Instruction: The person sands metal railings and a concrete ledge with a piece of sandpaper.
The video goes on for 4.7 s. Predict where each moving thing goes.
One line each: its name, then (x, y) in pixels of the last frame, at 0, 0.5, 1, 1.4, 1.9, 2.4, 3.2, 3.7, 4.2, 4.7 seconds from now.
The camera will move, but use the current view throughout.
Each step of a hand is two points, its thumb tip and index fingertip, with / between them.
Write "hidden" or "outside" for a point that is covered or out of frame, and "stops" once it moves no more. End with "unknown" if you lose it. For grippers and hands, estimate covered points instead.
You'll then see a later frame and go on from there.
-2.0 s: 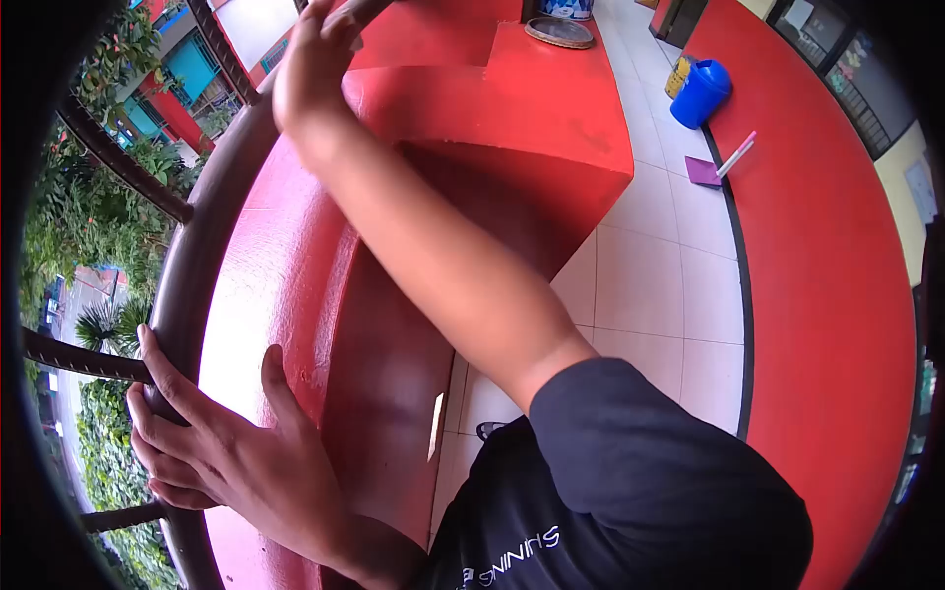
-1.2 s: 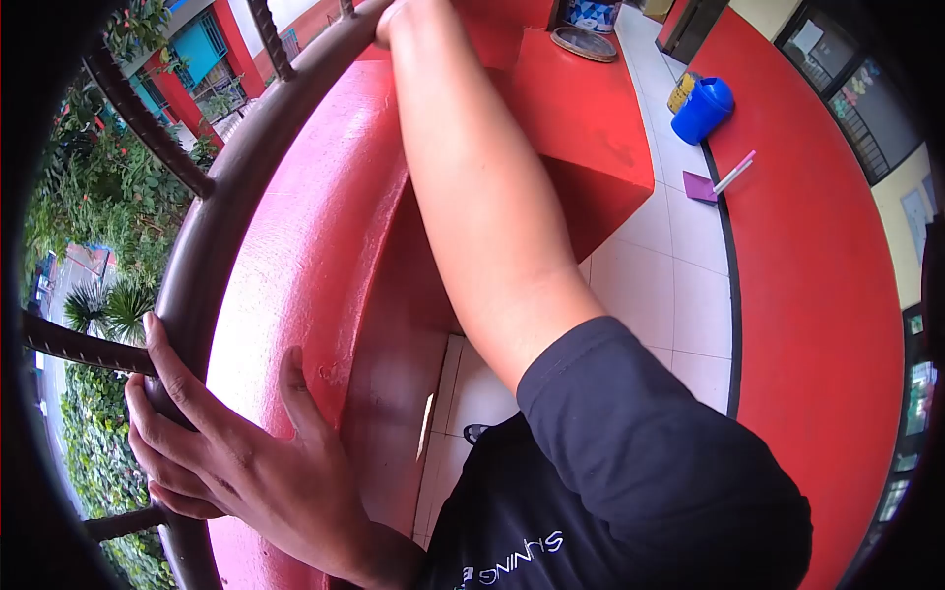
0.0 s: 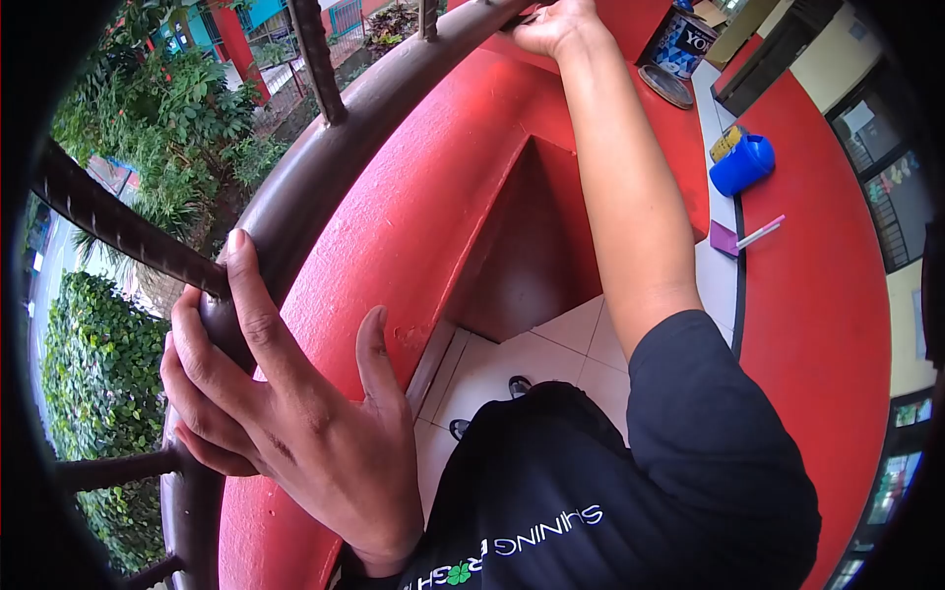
piece of sandpaper: (515, 22) (456, 73) (458, 74) (396, 146) (440, 136) (353, 74) (416, 38) (385, 55) stops
right hand: outside (504, 4)/(418, 20) (518, 15)/(420, 29) (462, 50)/(358, 78) (479, 112)/(445, 94) (436, 141)/(363, 80) (464, 129)/(409, 48) (458, 109)/(390, 48) (470, 97)/(388, 37) (475, 107)/(382, 46)

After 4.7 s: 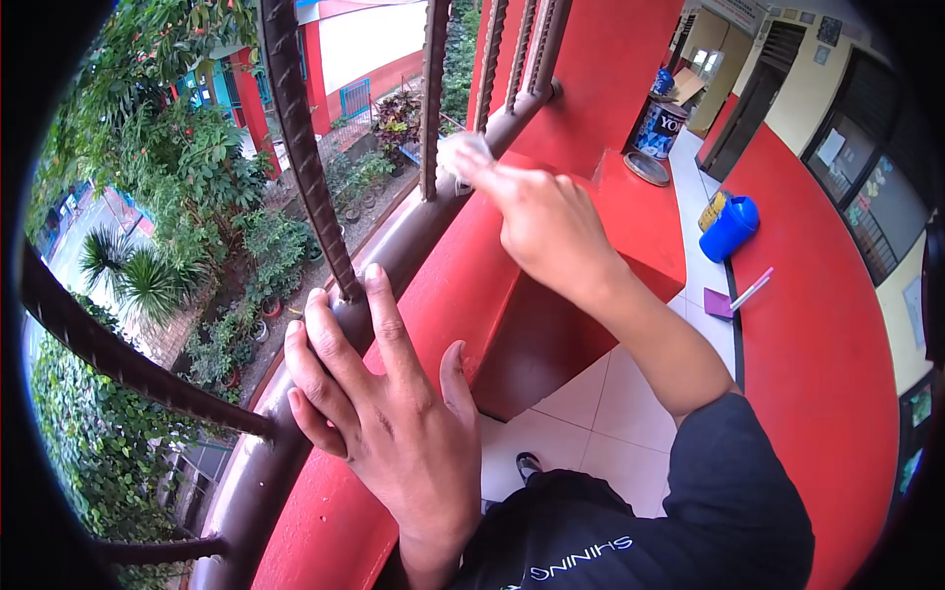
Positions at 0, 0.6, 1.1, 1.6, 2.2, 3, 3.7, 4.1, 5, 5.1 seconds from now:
piece of sandpaper: (462, 153) (494, 152) (505, 120) (504, 129) (486, 147) (418, 202) (387, 210) (376, 239) (429, 233) (494, 192)
right hand: (517, 198)/(457, 150) (517, 219)/(489, 149) (521, 164)/(499, 117) (523, 187)/(497, 133) (506, 199)/(477, 130) (461, 269)/(413, 210) (446, 268)/(381, 214) (430, 309)/(374, 254) (464, 290)/(444, 209) (495, 200)/(501, 146)

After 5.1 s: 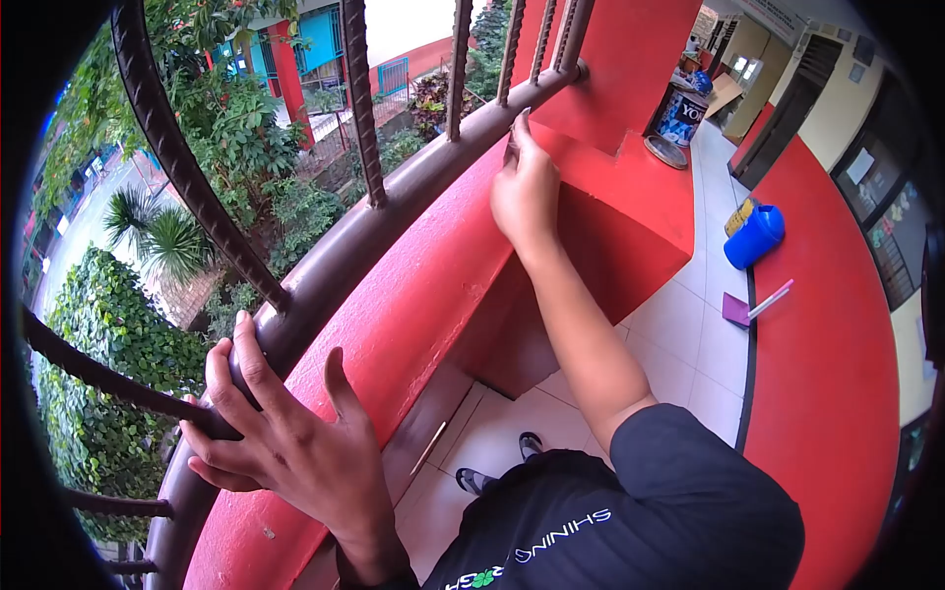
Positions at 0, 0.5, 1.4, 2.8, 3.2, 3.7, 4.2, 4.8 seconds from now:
piece of sandpaper: (514, 145) (480, 125) (454, 144) (620, 340) (613, 157) (552, 105) (476, 107) (480, 122)
left hand: (313, 366)/(243, 319) (313, 365)/(240, 322) (295, 362)/(225, 343) (326, 330)/(223, 348) (233, 444)/(183, 399) (225, 460)/(172, 488) (317, 336)/(249, 295) (311, 330)/(243, 308)
right hand: (513, 151)/(523, 106) (508, 177)/(477, 130) (491, 184)/(448, 137) (621, 356)/(611, 349) (615, 175)/(609, 160) (555, 126)/(551, 97) (516, 160)/(472, 118) (519, 168)/(478, 123)

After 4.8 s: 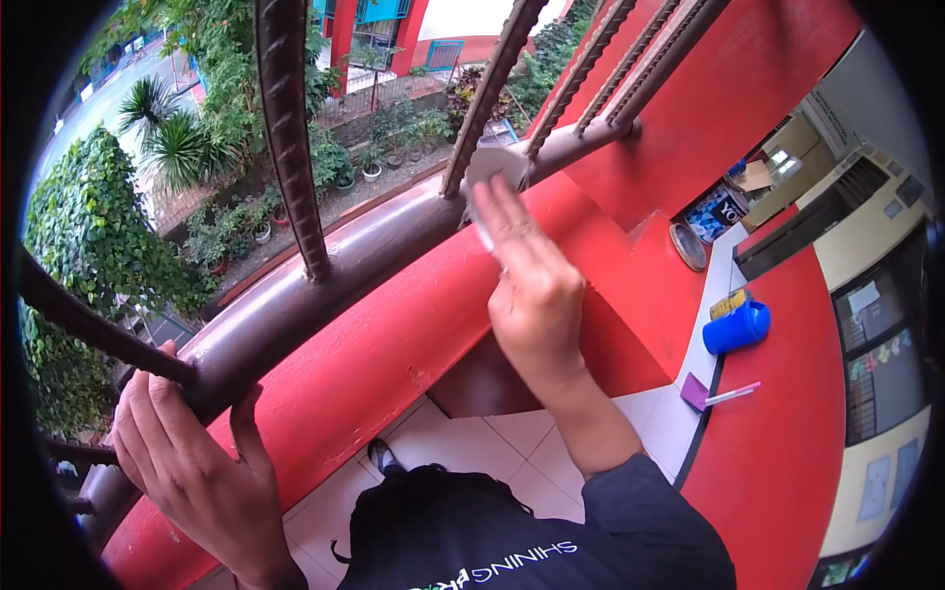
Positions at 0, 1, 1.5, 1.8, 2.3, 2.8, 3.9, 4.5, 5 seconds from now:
piece of sandpaper: (495, 177) (492, 182) (543, 166) (555, 161) (735, 275) (741, 379) (729, 378) (510, 165) (492, 176)
left hand: (227, 390)/(156, 355) (209, 399)/(154, 357) (209, 398)/(152, 357) (212, 400)/(151, 357) (215, 397)/(151, 359) (475, 235)/(405, 192) (583, 327)/(557, 325) (263, 336)/(257, 291) (255, 344)/(218, 322)
right hand: (522, 249)/(490, 180) (505, 263)/(474, 193) (537, 244)/(528, 173) (546, 227)/(544, 160) (725, 294)/(744, 269) (740, 387)/(745, 370) (732, 392)/(733, 372) (524, 230)/(500, 185) (507, 242)/(476, 192)

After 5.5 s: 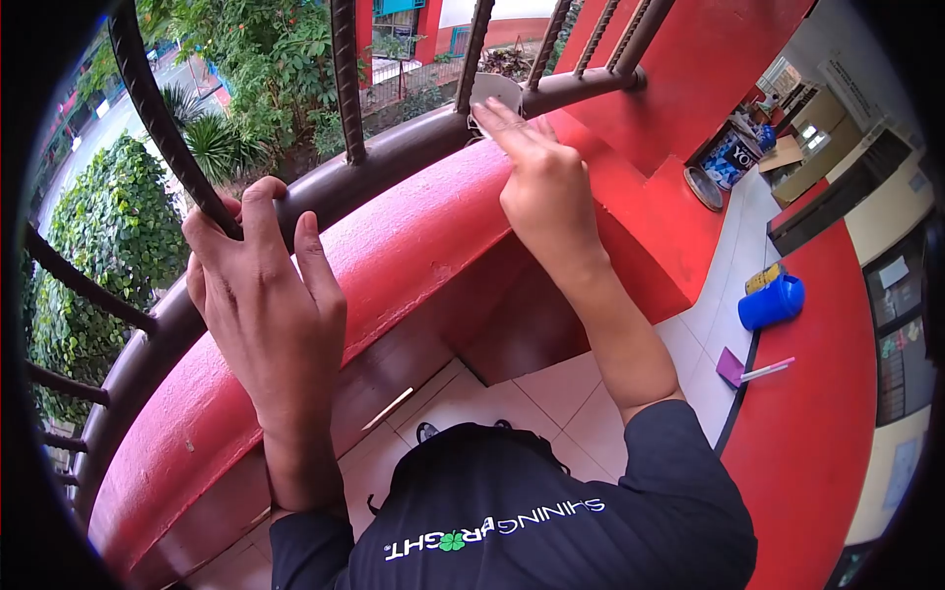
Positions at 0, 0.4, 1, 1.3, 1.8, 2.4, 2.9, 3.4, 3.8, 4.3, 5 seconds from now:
piece of sandpaper: (496, 99) (497, 100) (484, 111) (515, 95) (543, 97) (566, 65) (562, 78) (557, 72) stops
left hand: (294, 218)/(272, 187) (294, 220)/(273, 188) (294, 219)/(271, 187) (294, 219)/(271, 186) (290, 220)/(271, 180) (280, 229)/(278, 183) (496, 137)/(472, 74) (519, 124)/(431, 137) (499, 129)/(424, 144) (499, 132)/(427, 142) (494, 131)/(426, 131)
right hand: (517, 151)/(482, 110) (522, 146)/(497, 102) (504, 173)/(474, 121) (519, 150)/(506, 101) (542, 145)/(537, 91) (584, 97)/(562, 72) (596, 109)/(554, 82) (576, 93)/(549, 69) (571, 97)/(551, 73) (571, 106)/(550, 75) (579, 108)/(552, 71)

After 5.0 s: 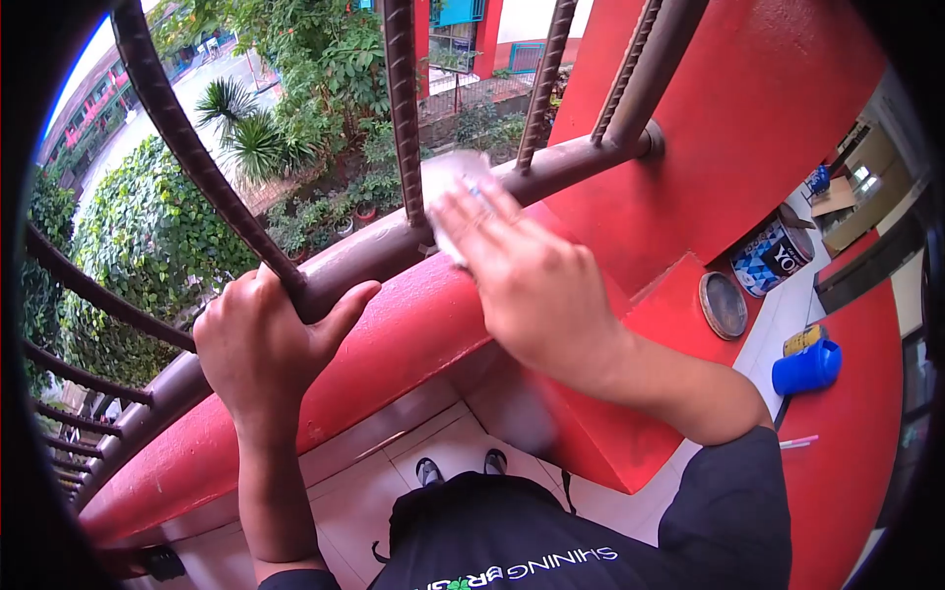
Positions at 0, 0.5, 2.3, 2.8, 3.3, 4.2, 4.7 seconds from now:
piece of sandpaper: (456, 189) (646, 131) hidden hidden hidden (524, 203) hidden
right hand: (494, 240)/(450, 184) (637, 188)/(616, 144) unknown

